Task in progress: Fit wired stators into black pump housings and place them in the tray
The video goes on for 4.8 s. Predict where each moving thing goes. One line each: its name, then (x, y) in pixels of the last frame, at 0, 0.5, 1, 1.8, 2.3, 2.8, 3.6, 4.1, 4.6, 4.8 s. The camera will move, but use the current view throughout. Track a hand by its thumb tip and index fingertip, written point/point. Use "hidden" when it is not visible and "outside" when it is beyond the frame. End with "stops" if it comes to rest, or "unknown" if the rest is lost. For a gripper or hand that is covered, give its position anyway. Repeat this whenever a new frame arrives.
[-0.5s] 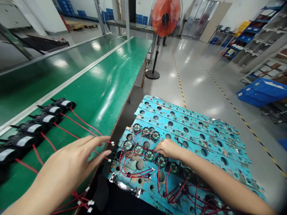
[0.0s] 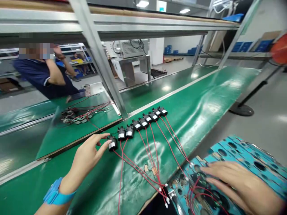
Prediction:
second bunch of three wired black pumps: (122, 135) (121, 136) (115, 137) (152, 128) outside outside outside outside outside outside
left hand: (111, 142)/(109, 135) (112, 144)/(112, 133) (105, 140)/(105, 131) (108, 192)/(115, 206) outside outside outside unknown
right hand: (210, 182)/(200, 171) (127, 138)/(122, 125) (106, 147)/(109, 131) (141, 137)/(149, 124) outside unknown

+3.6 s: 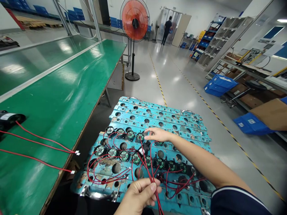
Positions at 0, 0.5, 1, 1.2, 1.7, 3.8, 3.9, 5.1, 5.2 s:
left hand: (157, 184)/(159, 183) (157, 183)/(160, 184) (159, 182)/(162, 185) (160, 182)/(163, 184) (160, 183)/(162, 184) outside outside outside outside
right hand: (145, 139)/(144, 134) (145, 144)/(148, 140) (147, 137)/(148, 138) (148, 134)/(149, 136) (146, 133)/(148, 132) unknown

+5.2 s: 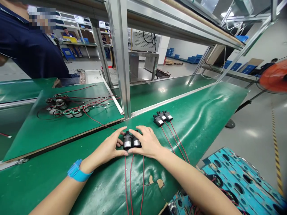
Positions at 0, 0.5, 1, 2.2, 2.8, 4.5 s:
third bunch of three wired black pumps: (135, 141) (145, 138) outside outside hidden hidden
left hand: (129, 153)/(126, 127) (142, 158)/(143, 151) outside unknown
right hand: (129, 152)/(131, 131) (136, 145)/(144, 130) outside outside unknown

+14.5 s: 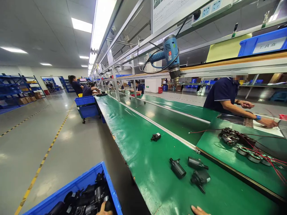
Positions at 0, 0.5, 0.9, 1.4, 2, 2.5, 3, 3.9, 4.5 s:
second handful of black pump housings: hidden (110, 213) (93, 214) (178, 180) (189, 181) stops
third handful of black pump housings: hidden hidden hidden hidden hidden (100, 194) (100, 193) outside outside

